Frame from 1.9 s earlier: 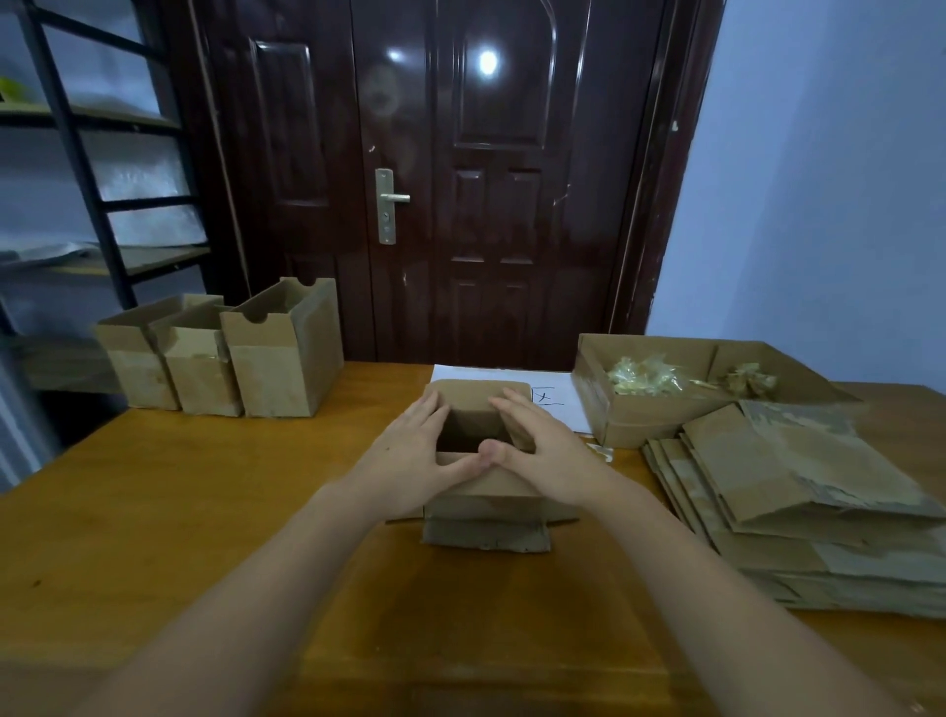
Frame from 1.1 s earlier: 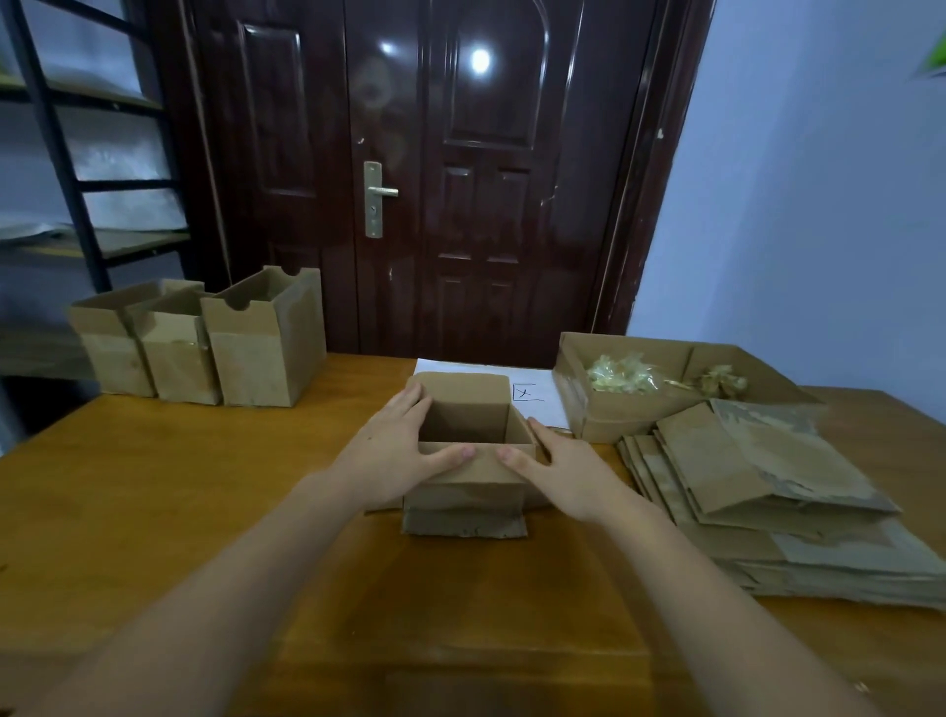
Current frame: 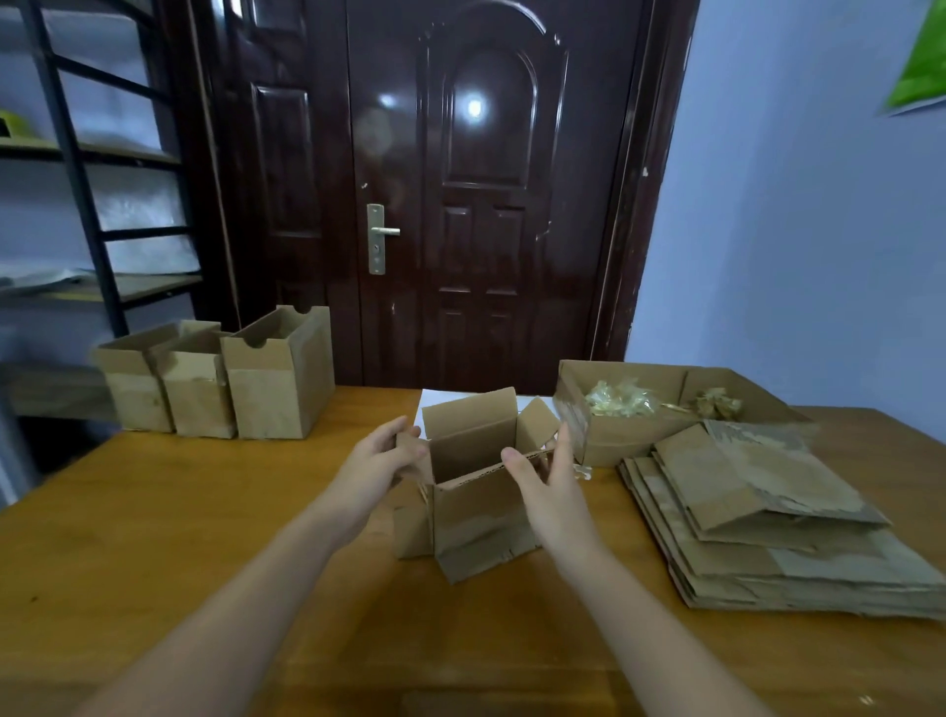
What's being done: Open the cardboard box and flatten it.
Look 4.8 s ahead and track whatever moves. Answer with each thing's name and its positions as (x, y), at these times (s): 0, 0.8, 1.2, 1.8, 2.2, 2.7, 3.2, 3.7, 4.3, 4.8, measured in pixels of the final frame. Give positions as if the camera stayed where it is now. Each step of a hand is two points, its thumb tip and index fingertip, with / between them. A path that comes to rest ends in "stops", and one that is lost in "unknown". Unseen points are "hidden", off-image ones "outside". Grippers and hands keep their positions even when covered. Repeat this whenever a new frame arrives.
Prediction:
small brown cardboard box: (476, 488) (492, 491) (491, 471) (480, 488) (476, 534) (471, 543) (467, 541) (471, 519) (459, 530) (463, 525)
left hand: (424, 444)/(408, 418) (538, 471)/(533, 426) (474, 440)/(440, 399) (461, 457)/(403, 414) (453, 506)/(438, 484) (455, 510)/(443, 487) (461, 512)/(450, 478) (479, 538)/(460, 504) (430, 515)/(414, 489) (441, 513)/(410, 487)
right hand: (505, 444)/(564, 411) (520, 418)/(508, 422) (536, 433)/(537, 392) (505, 482)/(524, 411) (491, 535)/(512, 470) (462, 533)/(461, 498) (458, 528)/(470, 486) (464, 513)/(479, 475) (479, 539)/(491, 496) (502, 514)/(518, 485)

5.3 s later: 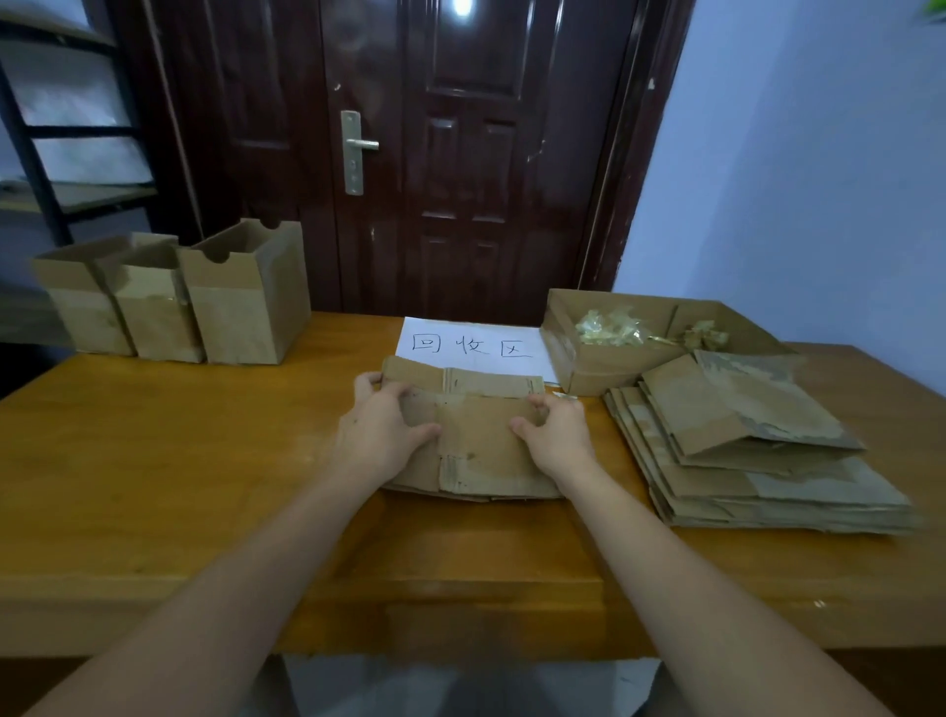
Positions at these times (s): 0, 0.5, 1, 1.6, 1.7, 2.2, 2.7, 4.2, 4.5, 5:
small brown cardboard box: (466, 435) (658, 343) (751, 423) (735, 436) (735, 439) (731, 443) (725, 441) (714, 399) stops
left hand: (441, 423)/(407, 386) (625, 343)/(576, 306) (720, 421)/(677, 390) (727, 431)/(682, 411) (728, 434)/(687, 411) (742, 445)/(686, 399) (744, 451)/(686, 404) (510, 356)/(495, 316) (380, 333)/(366, 294) (254, 270)/(239, 235)
right hand: (512, 418)/(528, 395) (710, 318)/(722, 293) (794, 414)/(798, 399) (761, 419)/(783, 420) (757, 421)/(782, 416) (748, 425)/(763, 408) (743, 427)/(751, 405) (527, 356)/(527, 311) (408, 343)/(410, 305) (262, 268)/(258, 234)

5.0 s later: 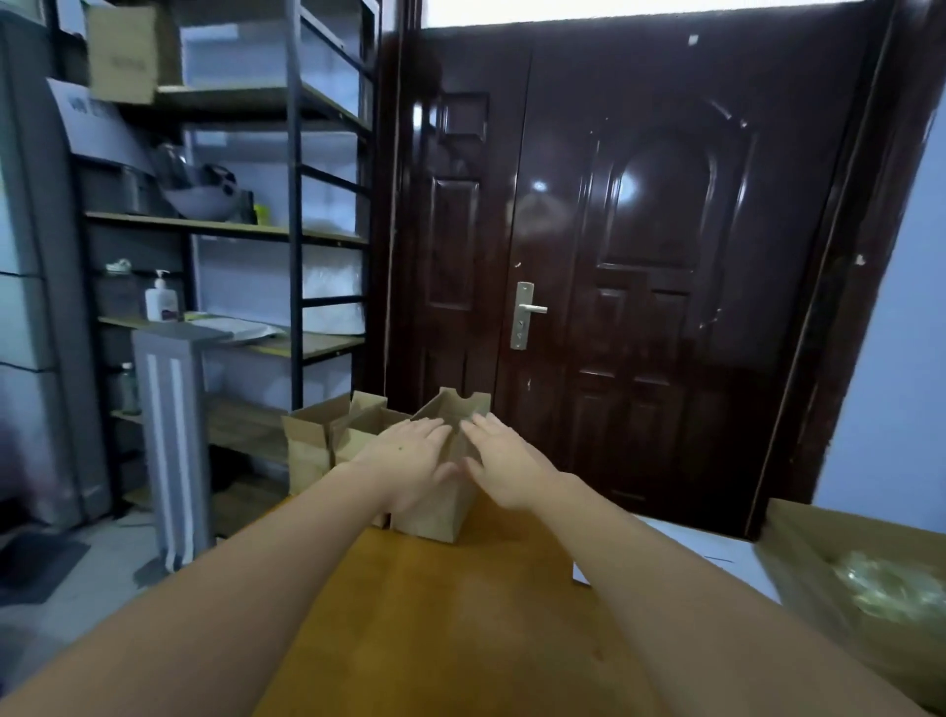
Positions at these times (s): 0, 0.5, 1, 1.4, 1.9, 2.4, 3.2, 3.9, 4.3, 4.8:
cardboard box with notched flaps: (443, 476) (464, 483) (506, 530) (538, 553) (544, 544) (535, 550) (511, 588) (503, 610) (555, 603) (612, 612)
left hand: (460, 458)/(449, 417) (467, 460)/(465, 430) (533, 522)/(516, 484) (533, 540)/(526, 533) (536, 588)/(511, 521) (549, 612)/(525, 533) (583, 625)/(542, 528) (547, 635)/(501, 524) (596, 644)/(540, 539) (585, 566)/(553, 508)
right hand: (466, 453)/(465, 418) (475, 454)/(469, 451) (569, 528)/(562, 531) (640, 583)/(619, 559) (604, 560)/(646, 557) (581, 592)/(605, 547) (593, 702)/(605, 612) (563, 654)/(596, 550) (655, 687)/(664, 562) (831, 670)/(849, 588)

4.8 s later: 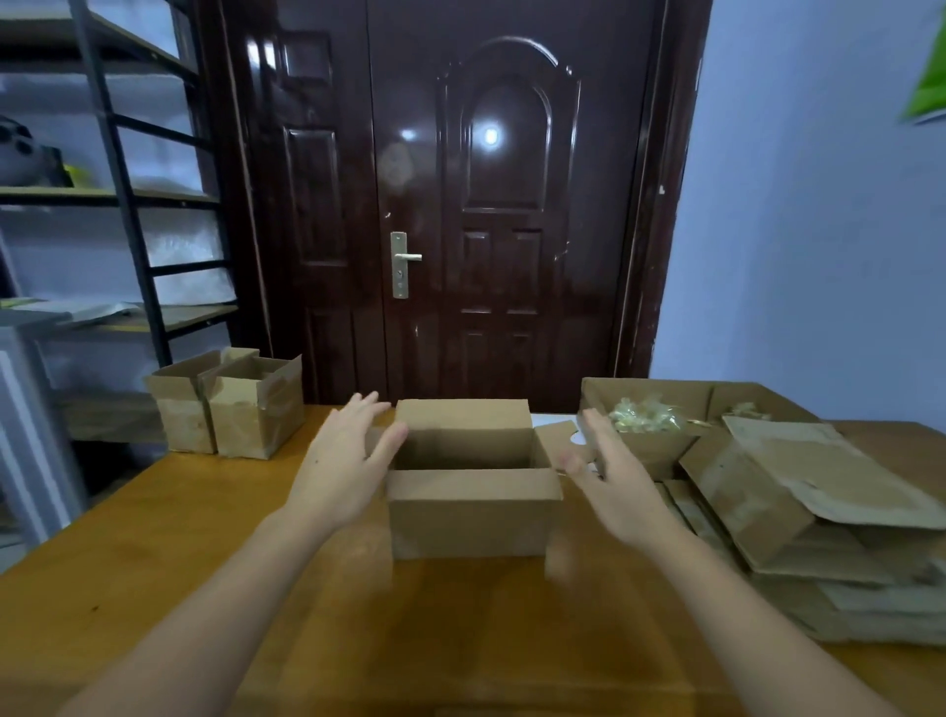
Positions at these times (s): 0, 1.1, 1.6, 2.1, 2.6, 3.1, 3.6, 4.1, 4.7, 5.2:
cardboard box with notched flaps: (473, 482) (467, 406) (478, 447) (491, 520) (490, 525) (477, 533) (524, 532) (535, 530) stops
left hand: (402, 420)/(388, 394) (406, 461)/(393, 427) (438, 488)/(409, 411) (452, 521)/(433, 466) (424, 531)/(414, 487) (454, 569)/(439, 484) (532, 588)/(514, 492) (547, 579)/(523, 496) (543, 564)/(525, 499) (548, 565)/(527, 500)
right hand: (560, 449)/(586, 406) (518, 504)/(552, 418) (536, 459)/(551, 408) (550, 485)/(574, 427) (558, 484)/(549, 456) (548, 467)/(557, 429) (534, 575)/(526, 492) (549, 575)/(545, 495) (552, 556)/(544, 496) (552, 556)/(544, 496)

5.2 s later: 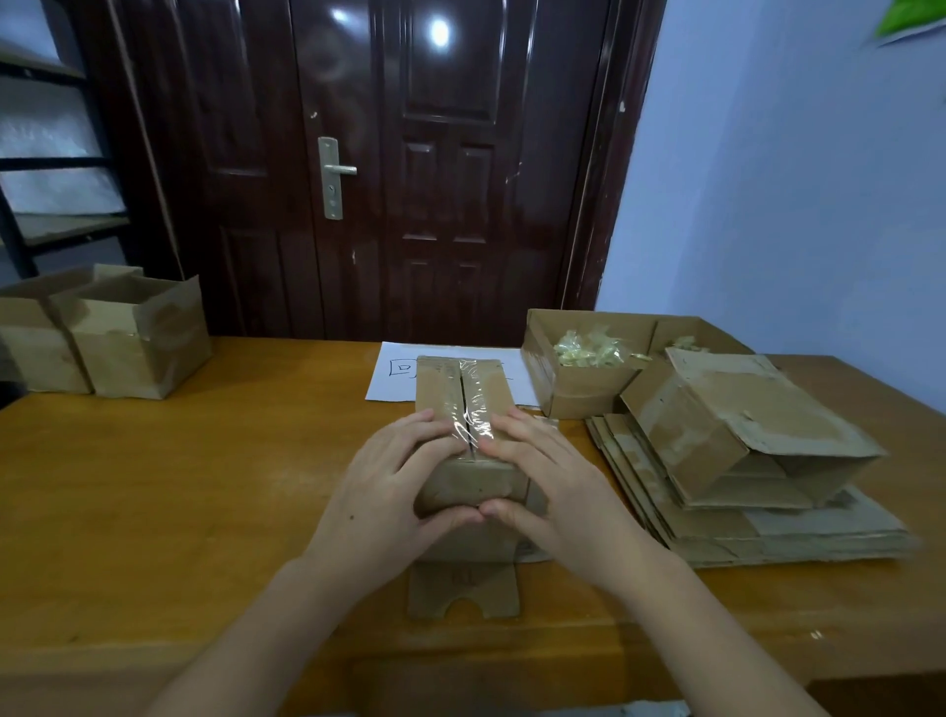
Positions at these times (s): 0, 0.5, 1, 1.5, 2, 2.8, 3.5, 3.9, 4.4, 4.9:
strip of clear packing tape: (467, 408) (467, 408) (467, 408) (467, 408) (467, 408) (467, 408) (462, 404) (426, 420) (427, 420) (438, 406)
left hand: (480, 510)/(460, 441) (469, 506)/(464, 495) (469, 499)/(462, 489) (456, 471)/(461, 465) (446, 455)/(458, 439) (456, 440)/(466, 424) (462, 461)/(453, 407) (467, 484)/(410, 392) (466, 494)/(427, 416) (460, 483)/(430, 431)
right hand: (486, 500)/(480, 436) (489, 497)/(482, 429) (501, 494)/(490, 488) (494, 506)/(480, 462) (506, 450)/(493, 436) (486, 440)/(479, 424) (451, 438)/(455, 436) (438, 416)/(425, 411) (429, 417)/(437, 400) (443, 404)/(437, 376)

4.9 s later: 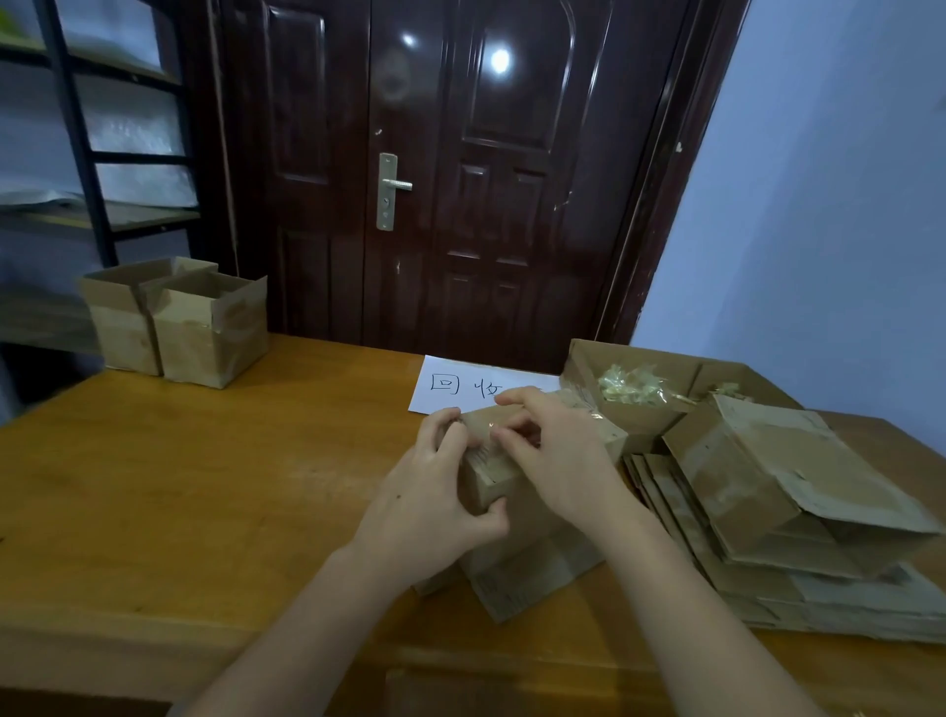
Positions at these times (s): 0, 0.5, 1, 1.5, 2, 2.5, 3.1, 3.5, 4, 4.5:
cardboard box with notched flaps: (529, 495) (525, 497) (524, 493) (527, 489) (534, 483) (528, 488) (508, 479) (500, 474) (492, 473) (492, 472)
strip of clear packing tape: (495, 430) (504, 431) (514, 421) (542, 417) (571, 409) (559, 413) (563, 397) (589, 395) (583, 401) (617, 393)
left hand: (509, 508)/(483, 453) (509, 508)/(484, 454) (526, 457)/(491, 434) (524, 464)/(491, 444) (524, 467)/(493, 443) (556, 456)/(514, 428) (559, 454)/(522, 408) (564, 446)/(518, 405) stops
right hand: (498, 428)/(494, 401) (509, 428)/(513, 441) (510, 415)/(516, 404) (548, 415)/(543, 414) (560, 407)/(562, 413) (560, 407)/(559, 388) (558, 402)/(550, 405) (581, 405)/(581, 401) (574, 400)/(576, 386) (616, 399)/(617, 391)

